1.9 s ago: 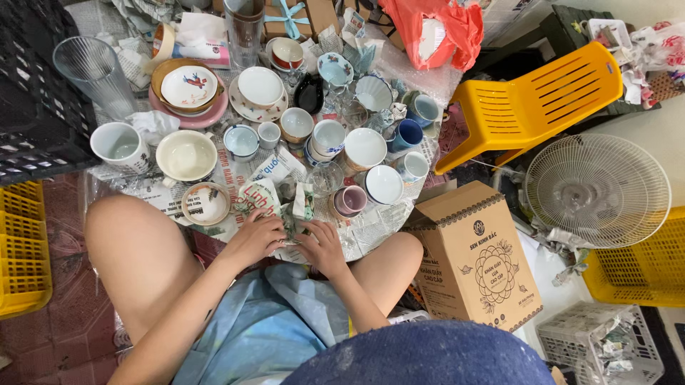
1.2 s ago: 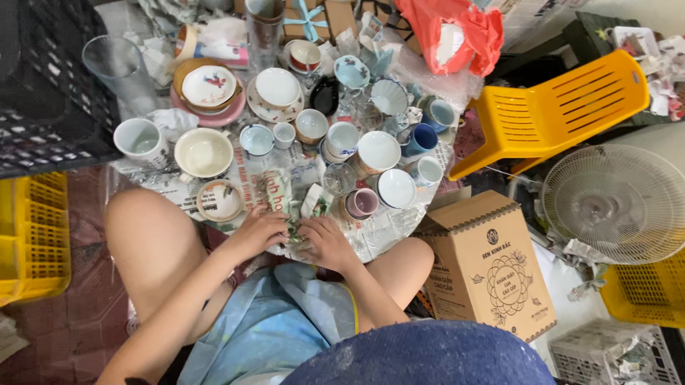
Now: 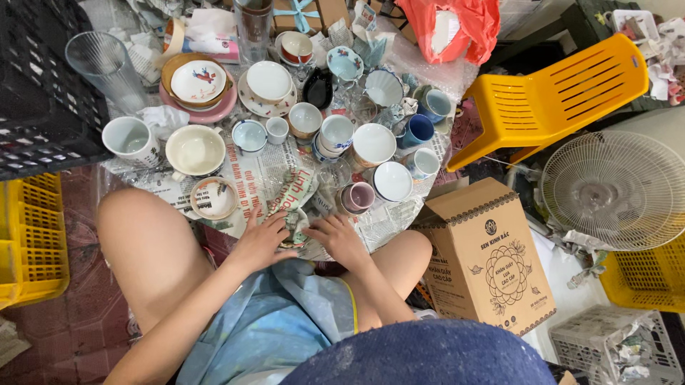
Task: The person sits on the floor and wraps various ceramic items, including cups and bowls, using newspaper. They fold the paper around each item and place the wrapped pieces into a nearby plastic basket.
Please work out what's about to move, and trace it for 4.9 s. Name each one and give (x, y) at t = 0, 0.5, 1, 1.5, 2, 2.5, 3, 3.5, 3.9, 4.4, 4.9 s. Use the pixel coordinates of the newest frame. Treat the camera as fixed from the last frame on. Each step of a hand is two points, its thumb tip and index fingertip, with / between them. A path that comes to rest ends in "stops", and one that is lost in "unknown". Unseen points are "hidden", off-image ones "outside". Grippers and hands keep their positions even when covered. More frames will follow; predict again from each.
left hand: (292, 254)/(286, 235) (296, 254)/(290, 228) (297, 251)/(292, 244) (278, 254)/(298, 234) (285, 253)/(288, 233) (291, 250)/(289, 242) (277, 250)/(281, 243) (291, 257)/(286, 238) (294, 249)/(287, 235) (284, 246)/(286, 234) (292, 252)/(290, 225)
right hand: (321, 240)/(304, 229) (304, 236)/(300, 230) (300, 234)/(294, 219) (328, 242)/(312, 232) (298, 233)/(293, 226) (298, 228)/(290, 218) (322, 252)/(315, 243) (294, 231)/(298, 224) (301, 230)/(295, 219) (301, 238)/(308, 217) (297, 226)/(296, 221)

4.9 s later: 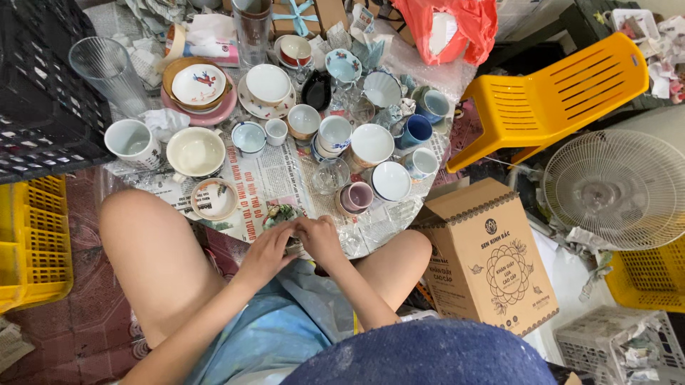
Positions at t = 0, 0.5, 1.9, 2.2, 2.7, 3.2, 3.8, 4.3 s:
left hand: (292, 255)/(289, 229) (286, 248)/(294, 228) (294, 259)/(291, 233) (283, 246)/(279, 238) (292, 236)/(281, 222) (296, 230)/(288, 224) (294, 236)/(292, 212) (271, 243)/(278, 233)
right hand: (296, 229)/(295, 224) (307, 244)/(309, 225) (300, 256)/(300, 233) (298, 248)/(294, 234) (291, 251)/(295, 237) (294, 252)/(298, 239) (290, 256)/(291, 239) (313, 237)/(319, 223)

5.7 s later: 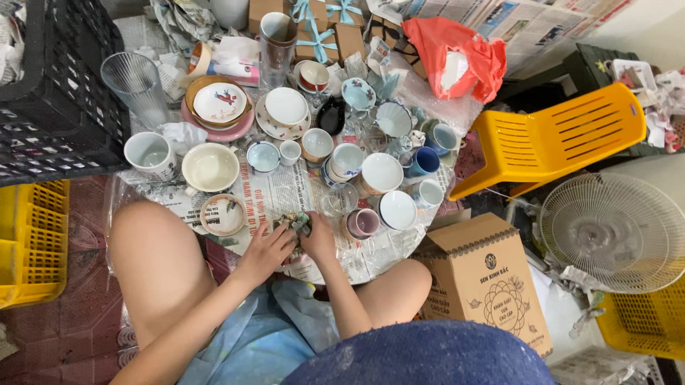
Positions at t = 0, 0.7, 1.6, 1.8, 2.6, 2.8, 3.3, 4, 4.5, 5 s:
newspaper-wrapped ceramic bundle: (294, 227) (289, 217) (309, 185) stops
roll of clear tape: (223, 214) (223, 214) (280, 207) (274, 206) (257, 190) (254, 192) (267, 221) (253, 219) (230, 208) (235, 215)
left hand: (283, 253)/(292, 241) (290, 263)/(287, 249) (273, 248)/(282, 234) (276, 238)/(278, 214) (264, 214)/(262, 190) (262, 217)/(257, 187) (275, 228)/(273, 214) (264, 218)/(265, 210) (245, 204)/(244, 198) (260, 232)/(257, 201)
right hand: (303, 233)/(307, 213) (244, 214)/(259, 204) (295, 206)/(302, 209) (289, 209)/(296, 210) (274, 222)/(276, 218) (271, 231)/(274, 226) (286, 223)/(295, 222) (275, 223)/(278, 224) (305, 221)/(315, 218) (328, 221)/(337, 210)

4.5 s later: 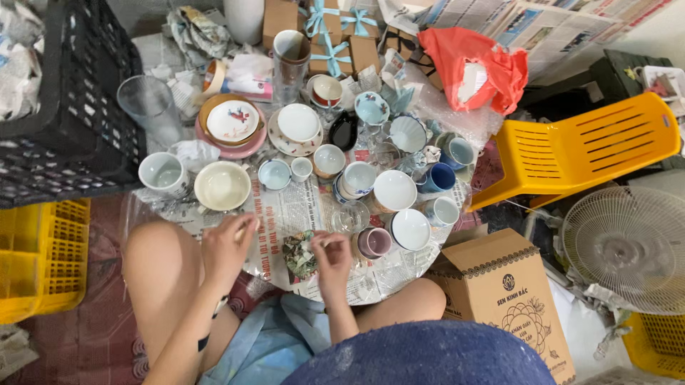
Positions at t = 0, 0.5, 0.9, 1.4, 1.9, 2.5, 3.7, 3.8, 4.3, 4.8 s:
newspaper-wrapped ceramic bundle: (301, 253) (301, 253) (322, 234) (315, 234) (308, 241) (315, 240) (307, 240) (310, 240) (314, 244) (317, 254)
left hand: (253, 226)/(252, 219) (267, 251)/(265, 220) (302, 269)/(303, 259) (302, 275)/(302, 256) (301, 276)/(300, 250) (307, 276)/(304, 247) (301, 273)/(309, 249) (303, 273)/(304, 251) (299, 273)/(306, 244) (317, 286)/(305, 227)
right hand: (313, 243)/(323, 240) (336, 241)/(345, 230) (335, 242)/(336, 240) (303, 238)/(318, 232) (305, 247)/(314, 235) (323, 243)/(321, 236) (319, 246)/(317, 241) (318, 254)/(312, 248) (321, 263)/(327, 248) (315, 256)/(324, 242)

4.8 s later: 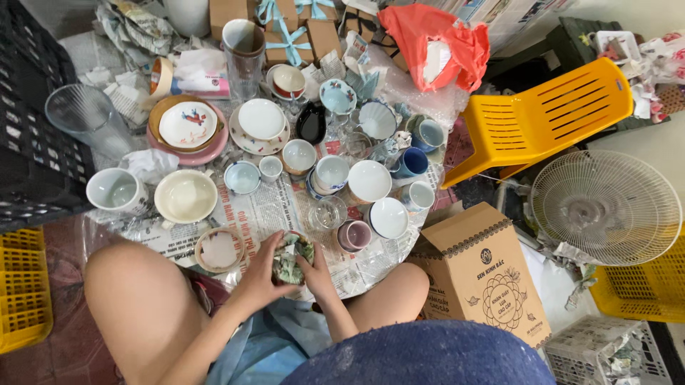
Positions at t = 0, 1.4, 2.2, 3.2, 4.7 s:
newspaper-wrapped ceramic bundle: (291, 259) (404, 87) stops
pale cup with blue stripe: (242, 178) (242, 178) (242, 178) (268, 245) (291, 236)
left hand: (299, 289)/(279, 230) (290, 211)/(286, 195) (255, 198)/(241, 171) (279, 260)/(264, 223) (216, 260)/(222, 250)
right hand: (297, 258)/(304, 242) (406, 88)/(423, 92) (388, 167)/(396, 150) (289, 256)/(283, 252) (347, 281)/(341, 275)

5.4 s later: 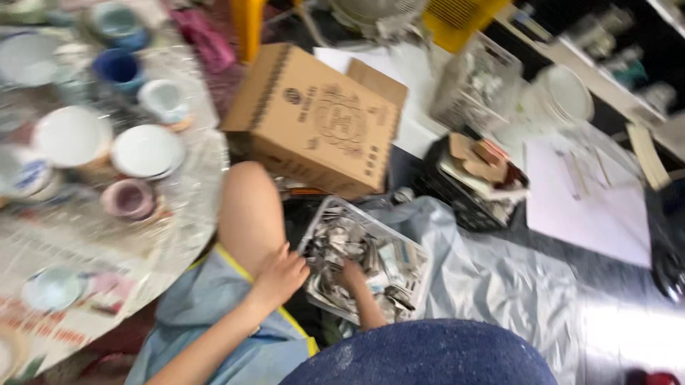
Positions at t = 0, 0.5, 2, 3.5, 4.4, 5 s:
pale cup with blue stripe: (53, 289) (53, 289) (53, 289) (127, 252) (111, 273) (115, 301)
loose newspaper sheet: hidden (345, 231) outside outside (39, 337) outside
left hand: (300, 276)/(299, 274) (308, 271)/(309, 258) (104, 379)/(100, 370) outside outside (51, 330)/(12, 318)
right hand: (327, 273)/(335, 255) (341, 249)/(350, 252) outside (114, 285)/(123, 265) (79, 290)/(94, 261) (84, 307)/(97, 288)

